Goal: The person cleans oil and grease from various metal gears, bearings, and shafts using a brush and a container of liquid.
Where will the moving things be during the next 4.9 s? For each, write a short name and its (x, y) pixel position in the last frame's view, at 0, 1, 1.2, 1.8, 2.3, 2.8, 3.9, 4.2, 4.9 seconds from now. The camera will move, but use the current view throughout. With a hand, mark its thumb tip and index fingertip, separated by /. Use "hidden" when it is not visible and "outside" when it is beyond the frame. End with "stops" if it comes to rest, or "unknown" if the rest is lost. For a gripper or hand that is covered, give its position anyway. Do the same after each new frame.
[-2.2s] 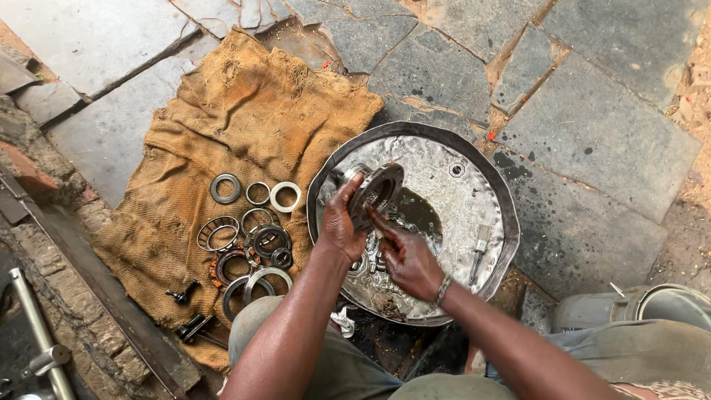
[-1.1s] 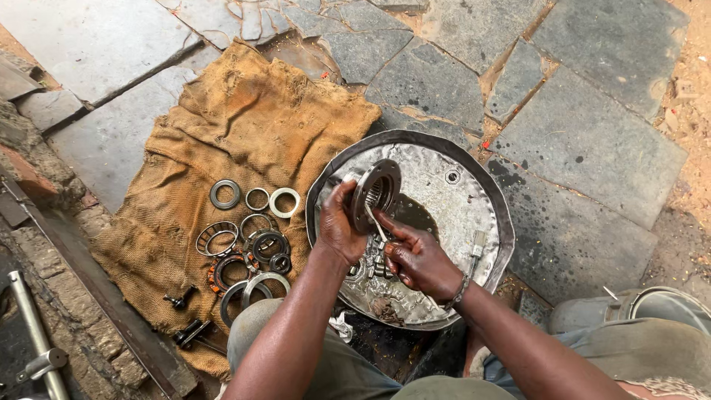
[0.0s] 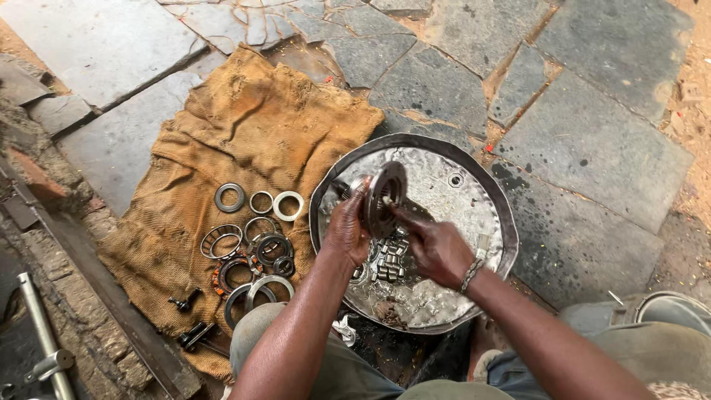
round metal flange with splined hub: (383, 200) (367, 212) (356, 215) (364, 215) (373, 221) (370, 224) (361, 216) stops
cream toothbrush: hidden hidden hidden (400, 238) (403, 245) (406, 284) (388, 255) (396, 230) (377, 241)
left hand: (364, 183)/(377, 195) (345, 186)/(362, 187) (338, 191)/(347, 193) (346, 192)/(357, 197) (357, 190)/(368, 192) (354, 194)/(363, 204) (335, 194)/(351, 191) (336, 192)/(356, 188) (329, 193)/(359, 196)
right hand: (411, 232)/(392, 207) (394, 253)/(384, 230) (406, 254)/(386, 242) (411, 242)/(388, 216) (408, 258)/(390, 232) (387, 274)/(375, 242) (386, 260)/(369, 239) (397, 232)/(381, 203) (374, 238)/(360, 206)

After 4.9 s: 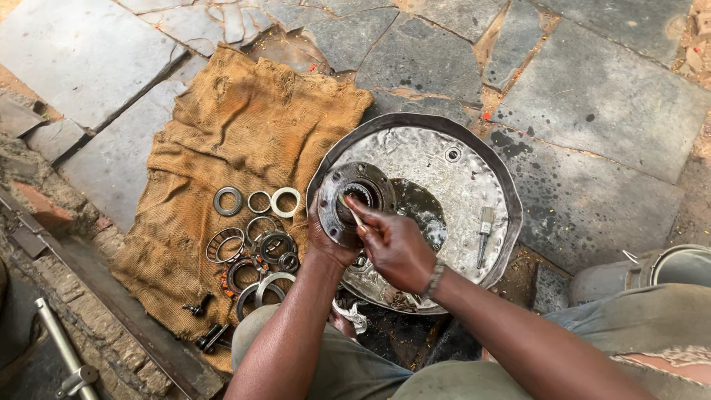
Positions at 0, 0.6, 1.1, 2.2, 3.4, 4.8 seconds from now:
round metal flange with splined hub: (355, 203) (354, 205) (353, 217) (355, 218) (368, 208) (366, 210)
cream toothbrush: (369, 233) (422, 225) (437, 266) (397, 230) (394, 251) (402, 249)
left hand: (319, 188)/(350, 188) (323, 187)/(345, 177) (322, 204)/(341, 198) (328, 198)/(342, 194) (339, 188)/(365, 198) (332, 199)/(355, 199)
right hand: (365, 231)/(348, 200) (424, 232)/(420, 206) (445, 272)/(437, 266) (411, 232)/(387, 233) (399, 258)/(383, 243) (395, 234)/(387, 216)

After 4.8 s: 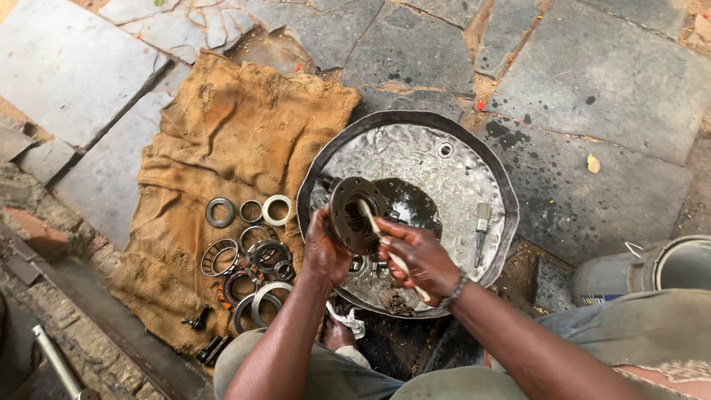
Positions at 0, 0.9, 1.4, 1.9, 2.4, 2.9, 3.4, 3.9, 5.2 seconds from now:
round metal flange with splined hub: (357, 214) (326, 209) (331, 221) (335, 216) (337, 216) (342, 216) (342, 217) (340, 224) (334, 219)
cream toothbrush: (394, 254) (317, 265) (295, 351) (348, 308) (355, 287) (355, 294) (355, 302) (355, 309) (377, 284)
left hand: (321, 205)/(345, 203) (292, 196)/(313, 192) (316, 191)/(318, 182) (318, 188)/(320, 181) (318, 190)/(321, 185) (325, 187)/(323, 183) (324, 193)/(320, 188) (323, 199)/(319, 193) (312, 199)/(310, 190)
right hand: (386, 240)/(378, 221) (351, 264)/(328, 243) (361, 269)/(359, 279) (391, 256)/(360, 236) (385, 245)/(363, 227) (395, 241)/(354, 222) (393, 243)/(365, 226) (371, 262)/(336, 241) (362, 226)/(344, 220)

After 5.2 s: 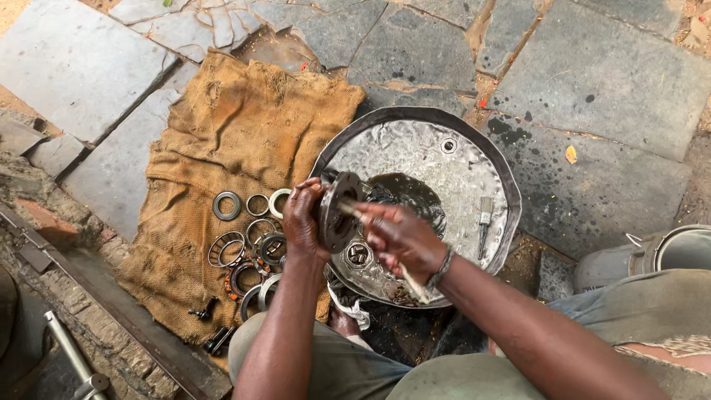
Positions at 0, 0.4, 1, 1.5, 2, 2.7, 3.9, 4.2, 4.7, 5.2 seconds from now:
round metal flange with splined hub: (339, 211) (343, 222) (343, 226) (344, 235) (347, 239) (348, 217) (379, 210) (394, 208) (395, 210) (388, 215)
cream toothbrush: (386, 251) (406, 214) (433, 250) (381, 278) stops
left hand: (318, 191)/(316, 183) (326, 199)/(321, 193) (319, 204)/(326, 202) (323, 214)/(327, 211) (324, 217)/(331, 214) (317, 207)/(339, 200) (363, 202)/(353, 201) (360, 199)/(368, 197) (364, 202)/(367, 197) (335, 236)/(364, 246)
right hand: (367, 216)/(349, 211) (389, 200)/(379, 200) (426, 275)/(425, 261) (413, 249)/(410, 247) (432, 250)/(418, 248) (435, 216)/(426, 209) (379, 214)/(387, 213) (416, 193)/(408, 201) (425, 189)/(415, 200) (411, 198)/(400, 200)

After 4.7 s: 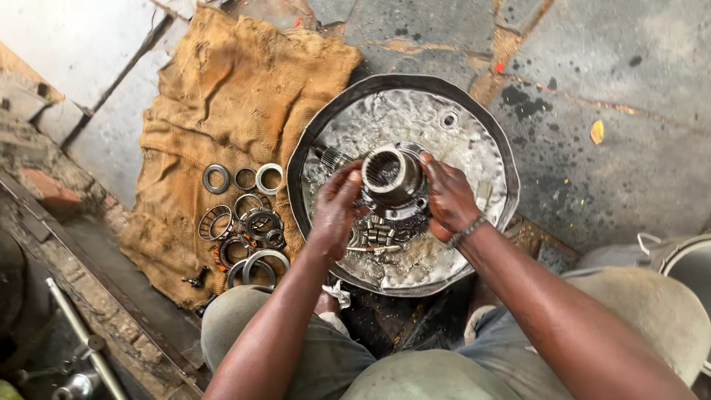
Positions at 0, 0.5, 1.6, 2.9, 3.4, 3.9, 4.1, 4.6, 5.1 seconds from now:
round metal flange with splined hub: (392, 180) (385, 185) (346, 224) (370, 185) (371, 190) (367, 194) (361, 196) (355, 191) (354, 195)
cream toothbrush: (372, 249) (372, 249) hidden (386, 235) (389, 232) (377, 240) (373, 245) (380, 242) (375, 238)
left hand: (357, 175)/(362, 165) (328, 205)/(361, 214) (305, 221)/(338, 208) (309, 193)/(334, 172) (327, 200)/(351, 179) (329, 206)/(351, 179) (328, 208)/(346, 183) (316, 205)/(338, 182) (313, 201)/(340, 173)
right hand: (426, 157)/(416, 166) (409, 168)/(399, 168) (410, 267)/(412, 267) (400, 260)/(383, 238) (405, 255)/(393, 237) (396, 267)/(373, 244) (387, 270)/(374, 252) (403, 279)/(382, 246) (387, 262)/(370, 240)

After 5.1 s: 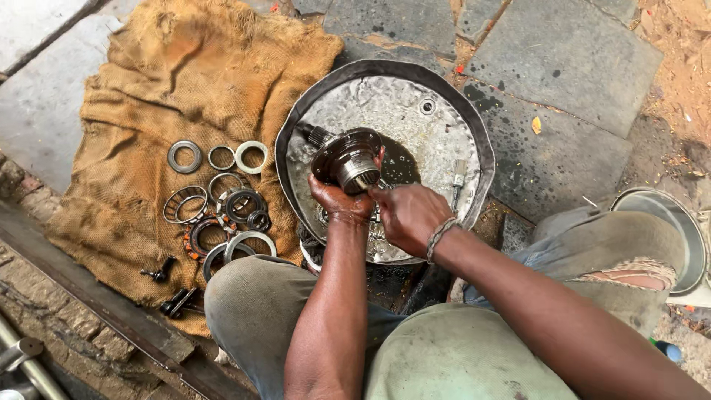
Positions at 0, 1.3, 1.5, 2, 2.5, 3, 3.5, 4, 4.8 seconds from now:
left hand: (311, 164)/(336, 141) (307, 155)/(323, 150) (311, 163)/(331, 146) (305, 153)/(330, 147) (304, 159)/(327, 144) (301, 159)/(320, 146) (315, 152)/(327, 145) (318, 152)/(334, 147) (332, 149)/(325, 163)
right hand: (395, 210)/(374, 196) (398, 201)/(389, 201) (402, 211)/(383, 203) (395, 211)/(376, 206) (391, 209)/(374, 201) (395, 217)/(384, 216) (404, 218)/(381, 203) (399, 216)/(389, 218) (411, 228)/(397, 225)

